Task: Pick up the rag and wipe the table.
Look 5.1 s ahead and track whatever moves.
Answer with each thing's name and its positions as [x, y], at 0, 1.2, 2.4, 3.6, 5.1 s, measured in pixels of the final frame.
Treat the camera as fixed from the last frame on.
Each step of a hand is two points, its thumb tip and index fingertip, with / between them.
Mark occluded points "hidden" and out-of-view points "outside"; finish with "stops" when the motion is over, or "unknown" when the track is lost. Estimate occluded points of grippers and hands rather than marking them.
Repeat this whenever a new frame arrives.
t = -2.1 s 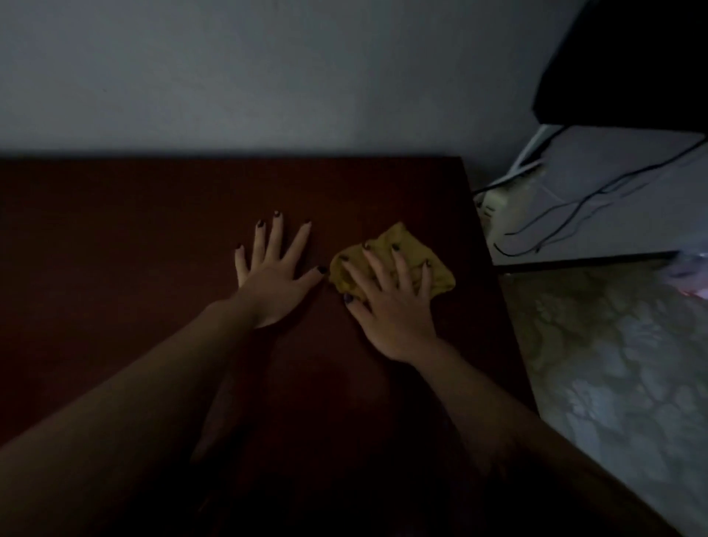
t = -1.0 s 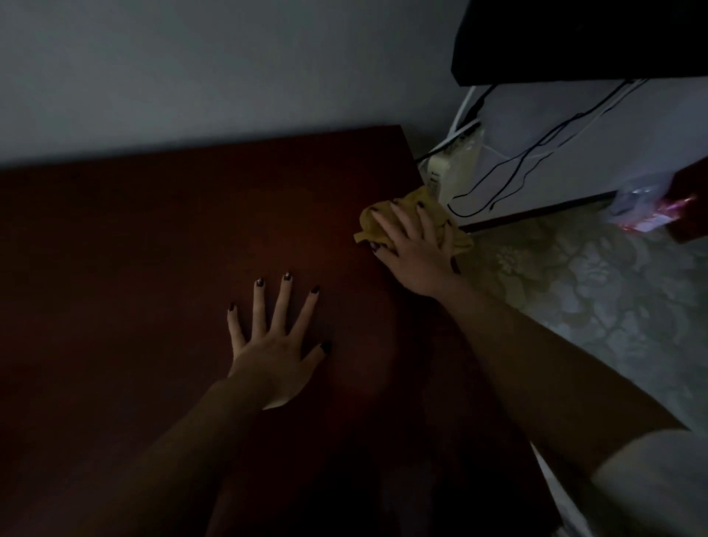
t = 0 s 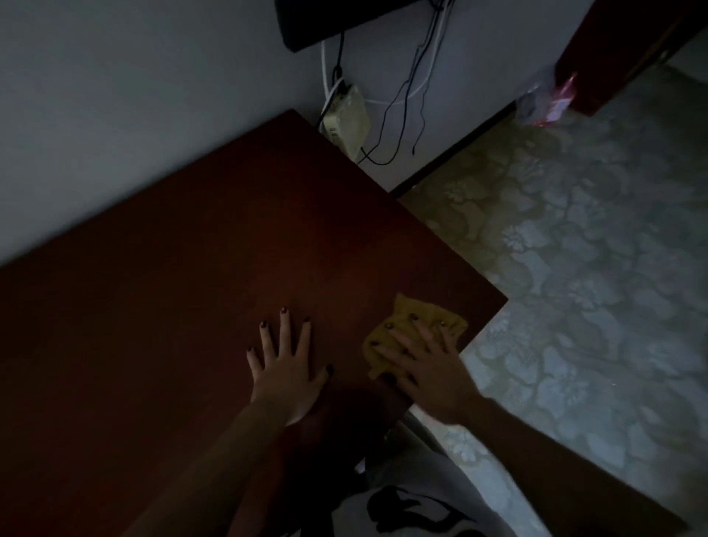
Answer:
yellow rag: [414, 332] [464, 291] [307, 404] [347, 379] [460, 297]
left hand: [330, 362]/[305, 317] [286, 383]/[300, 331] [283, 410]/[272, 398] outside [332, 361]/[293, 340]
right hand: [396, 377]/[380, 347] [429, 311]/[431, 279] [297, 368]/[291, 370] [381, 410]/[341, 418] [466, 334]/[439, 311]

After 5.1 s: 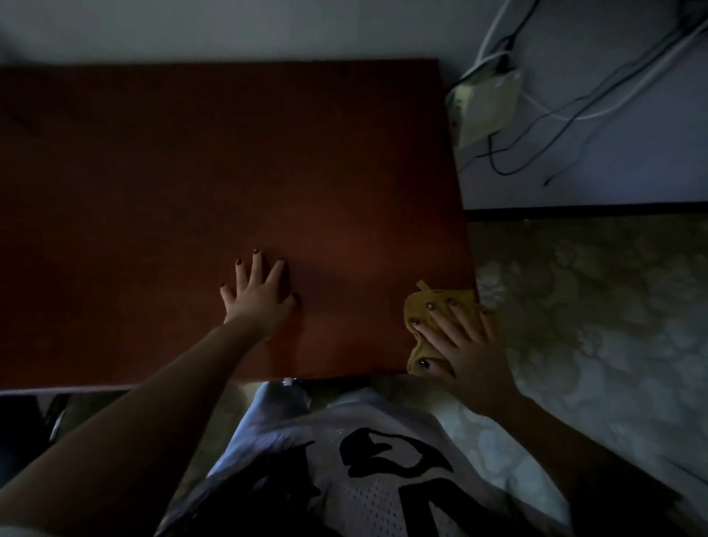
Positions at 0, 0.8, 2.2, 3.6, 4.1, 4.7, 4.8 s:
yellow rag: [445, 326] [427, 189] [306, 91] [363, 278] [360, 337] outside outside
left hand: [295, 292]/[280, 255] [317, 232]/[316, 207] [321, 192]/[293, 160] [306, 283]/[309, 238] [332, 357]/[348, 318] outside outside
right hand: [421, 359]/[418, 324] [406, 207]/[417, 177] [281, 112]/[271, 93] [324, 309]/[328, 278] [333, 347]/[328, 331] outside outside

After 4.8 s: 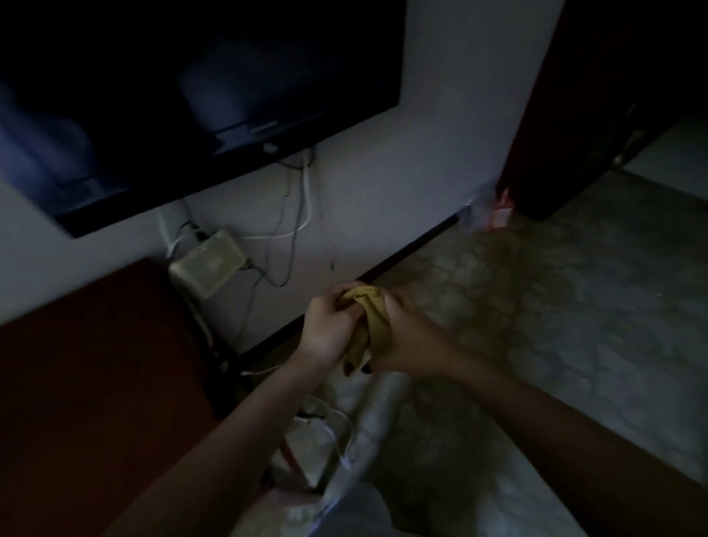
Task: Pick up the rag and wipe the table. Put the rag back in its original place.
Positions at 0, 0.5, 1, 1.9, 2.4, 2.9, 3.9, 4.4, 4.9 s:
yellow rag: [366, 326] [561, 200] outside outside outside hidden hidden hidden hidden
left hand: [362, 305]/[369, 290] [574, 184]/[571, 168] outside outside outside [635, 7]/[625, 11] [583, 237]/[564, 242] outside outside
right hand: [361, 368]/[366, 293] [563, 198]/[557, 187] outside outside outside outside [551, 231]/[545, 231] outside outside

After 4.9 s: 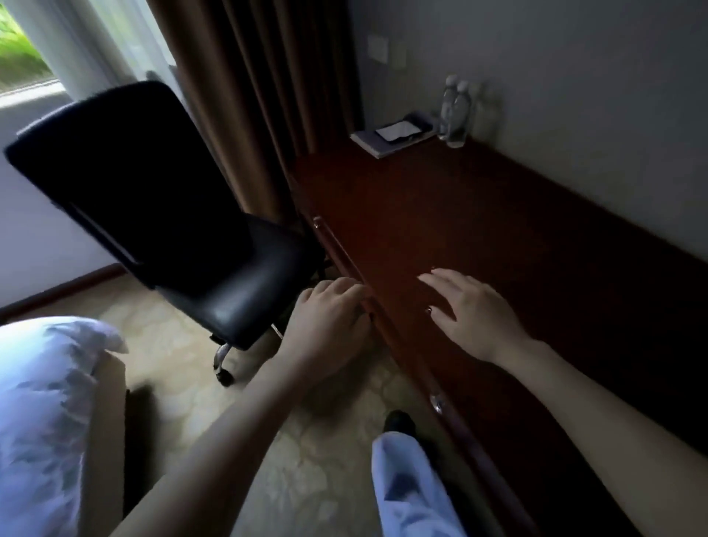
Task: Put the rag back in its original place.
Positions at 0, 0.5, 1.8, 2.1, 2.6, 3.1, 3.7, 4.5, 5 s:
small clear water bottle with white cap: [447, 109] [447, 109] [485, 140] [580, 191] outside outside outside outside outside
small clear water bottle with white cap: [459, 115] [459, 115] [491, 141] [598, 195] outside outside outside outside outside
left hand: [363, 311]/[373, 286] [391, 139]/[395, 131] [482, 138]/[494, 124] [580, 186]/[599, 173] outside outside outside outside outside
right hand: [428, 307]/[421, 272] [421, 150]/[424, 134] [483, 135]/[497, 125] [594, 198]/[611, 172] outside outside outside outside outside

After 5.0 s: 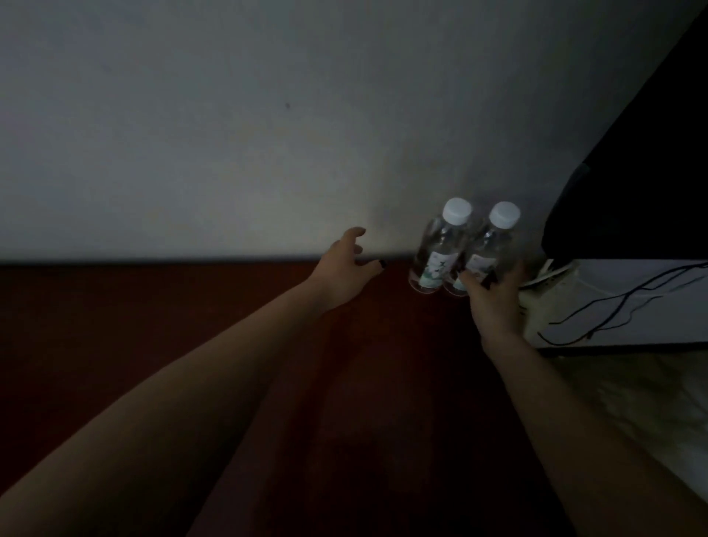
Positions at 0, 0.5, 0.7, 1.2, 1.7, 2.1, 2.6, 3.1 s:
left hand: [380, 261]/[361, 227] outside outside outside outside outside outside outside
right hand: [458, 269]/[511, 249] [10, 293]/[44, 256] outside outside outside outside outside outside

